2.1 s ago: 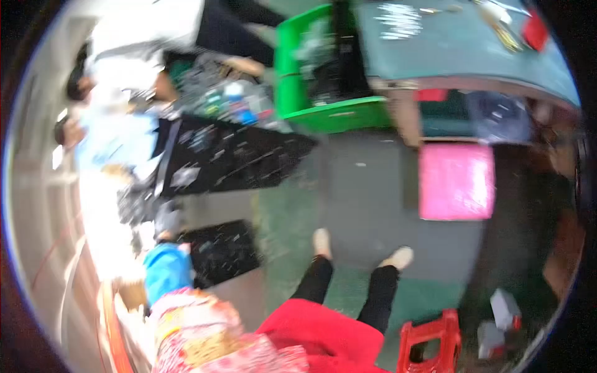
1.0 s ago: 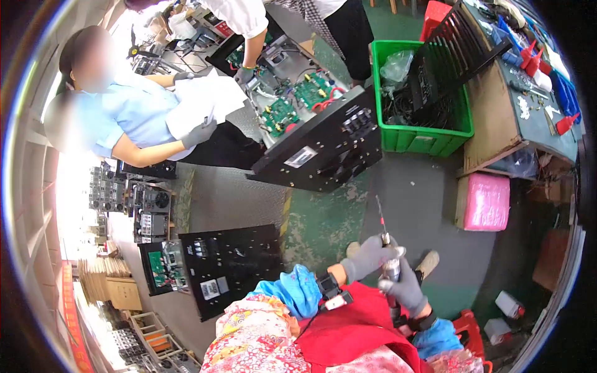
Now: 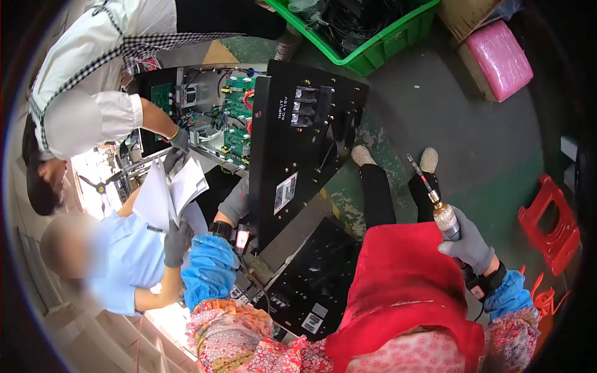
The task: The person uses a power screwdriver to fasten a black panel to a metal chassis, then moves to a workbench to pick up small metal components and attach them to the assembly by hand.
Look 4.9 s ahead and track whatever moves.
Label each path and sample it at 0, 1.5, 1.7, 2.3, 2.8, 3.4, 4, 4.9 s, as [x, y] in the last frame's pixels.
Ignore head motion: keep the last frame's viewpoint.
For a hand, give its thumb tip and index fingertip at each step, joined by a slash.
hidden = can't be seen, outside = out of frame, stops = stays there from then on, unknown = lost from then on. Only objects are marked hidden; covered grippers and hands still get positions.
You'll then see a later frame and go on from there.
power screwdriver: [446, 220] [366, 230] [368, 229] [371, 228] [371, 225] [363, 231] [372, 236] [381, 234]
right hand: [441, 251]/[441, 214] [372, 253]/[369, 217] [373, 253]/[372, 216] [376, 250]/[374, 216] [375, 247]/[375, 212] [367, 252]/[367, 217] [375, 258]/[376, 224] [382, 257]/[385, 221]

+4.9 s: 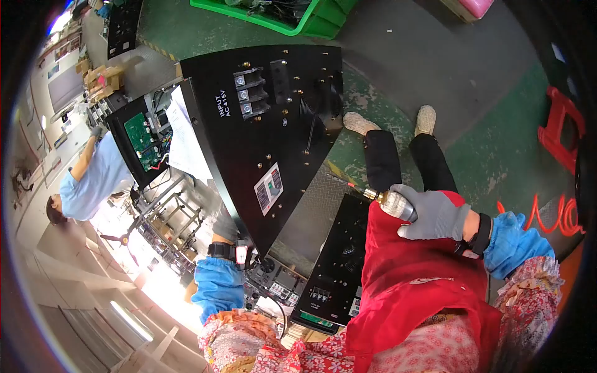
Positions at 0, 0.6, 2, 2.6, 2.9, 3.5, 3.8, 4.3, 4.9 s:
power screwdriver: [395, 204] [375, 215] [428, 195] [407, 134] [358, 7] outside outside hidden hidden
grey circuit breaker: hidden hidden hidden hidden [240, 177] [243, 175] [236, 178] [237, 194] hidden
left hand: [246, 206]/[246, 190] [247, 204]/[245, 186] [252, 195]/[246, 178] [248, 195]/[247, 180] [244, 196]/[238, 175] [244, 196]/[236, 171] [237, 196]/[235, 171] [238, 231]/[240, 195] unknown
right hand: [402, 232]/[396, 188] [384, 246]/[376, 196] [432, 224]/[424, 182] [423, 178]/[400, 101] [371, 21]/[379, 3] outside outside [222, 176]/[195, 154] [239, 170]/[201, 150]

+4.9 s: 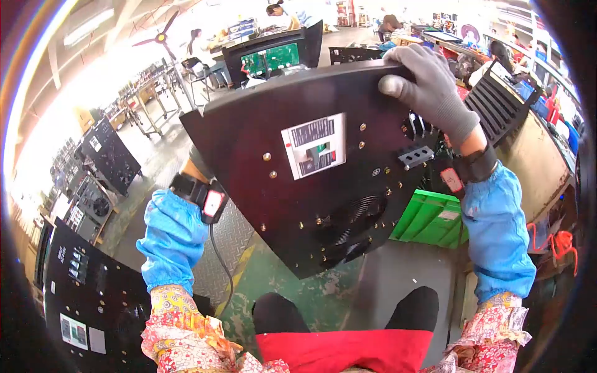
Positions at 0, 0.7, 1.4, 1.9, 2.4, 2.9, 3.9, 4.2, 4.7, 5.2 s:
right hand: [380, 89]/[393, 57] [378, 87]/[394, 58] [380, 86]/[394, 58] [379, 85]/[393, 58] [380, 85]/[393, 60] [345, 106]/[363, 60] [357, 100]/[349, 59] [359, 100]/[350, 61] [360, 86]/[356, 57] [365, 93]/[352, 54]

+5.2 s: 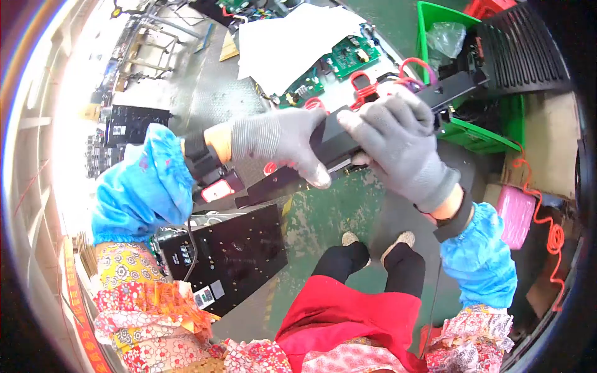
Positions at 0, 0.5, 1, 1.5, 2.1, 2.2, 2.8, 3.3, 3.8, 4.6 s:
power screwdriver: hidden hidden [486, 127] [491, 127] [464, 286] [433, 298] [425, 244] [411, 239] [406, 239] [405, 233]
grey circuit breaker: [326, 131] [347, 124] [339, 145] [344, 137] [341, 124] [340, 125] [341, 125] [338, 124] stops
left hand: [319, 186]/[328, 138] [338, 184]/[336, 122] [328, 183]/[323, 123] [327, 182]/[332, 117] [322, 176]/[324, 118] [322, 180]/[323, 122] [319, 179]/[324, 119] [318, 178]/[326, 118] [321, 181]/[330, 100] [322, 185]/[331, 105]
right hand: [361, 155]/[347, 117] [498, 130]/[504, 113] [486, 125]/[495, 123] [491, 125]/[501, 127] [473, 292]/[440, 303] [431, 326]/[413, 312] [425, 279]/[435, 233] [402, 270]/[421, 220] [397, 266]/[416, 221] [398, 263]/[414, 219]

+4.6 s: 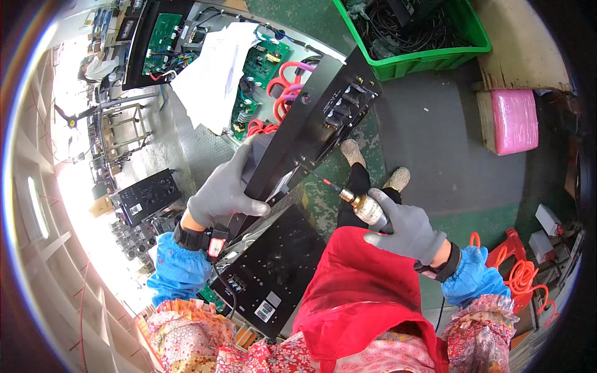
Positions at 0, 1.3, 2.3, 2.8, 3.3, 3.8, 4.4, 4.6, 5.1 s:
grey circuit breaker: [258, 154] [261, 155] [237, 166] [246, 167] [256, 164] stops
left hand: [268, 210]/[252, 137] [272, 210]/[251, 136] [232, 152]/[248, 143] [233, 142]/[259, 137] [243, 145]/[262, 136] [243, 147]/[261, 133] [247, 142]/[264, 135] [250, 141]/[266, 136] [257, 139]/[265, 137]
right hand: [371, 239]/[375, 192] [365, 243]/[366, 198] [360, 245]/[383, 200] [355, 242]/[369, 193] [362, 242]/[369, 195] [363, 239]/[369, 194] stops

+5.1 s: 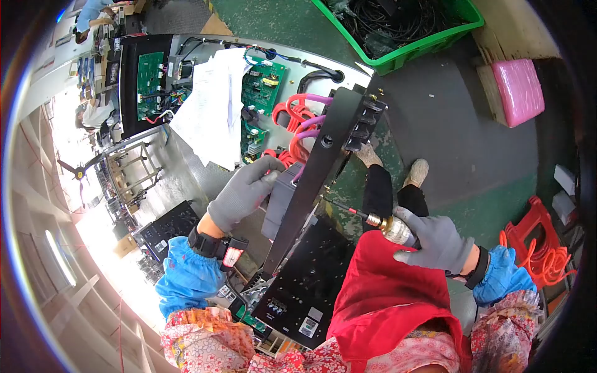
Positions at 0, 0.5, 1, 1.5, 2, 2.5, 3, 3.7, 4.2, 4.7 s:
power screwdriver: [396, 229] [396, 230] [395, 231] [395, 231] [395, 231] [396, 230] [396, 231] [396, 232] [402, 238] [386, 266]
left hand: [274, 177]/[282, 173] [276, 175]/[282, 172] [277, 176]/[283, 172] [277, 177]/[283, 173] [277, 176]/[284, 173] [277, 176]/[284, 172] [278, 176]/[285, 172] [277, 176]/[285, 173] [275, 177]/[283, 170] [265, 205]/[276, 190]
right hand: [400, 255]/[400, 210] [399, 255]/[399, 210] [399, 256]/[399, 211] [399, 255]/[399, 211] [399, 257]/[399, 210] [400, 258]/[400, 210] [399, 258]/[399, 211] [399, 258]/[399, 212] [406, 263]/[406, 219] [388, 292]/[389, 249]

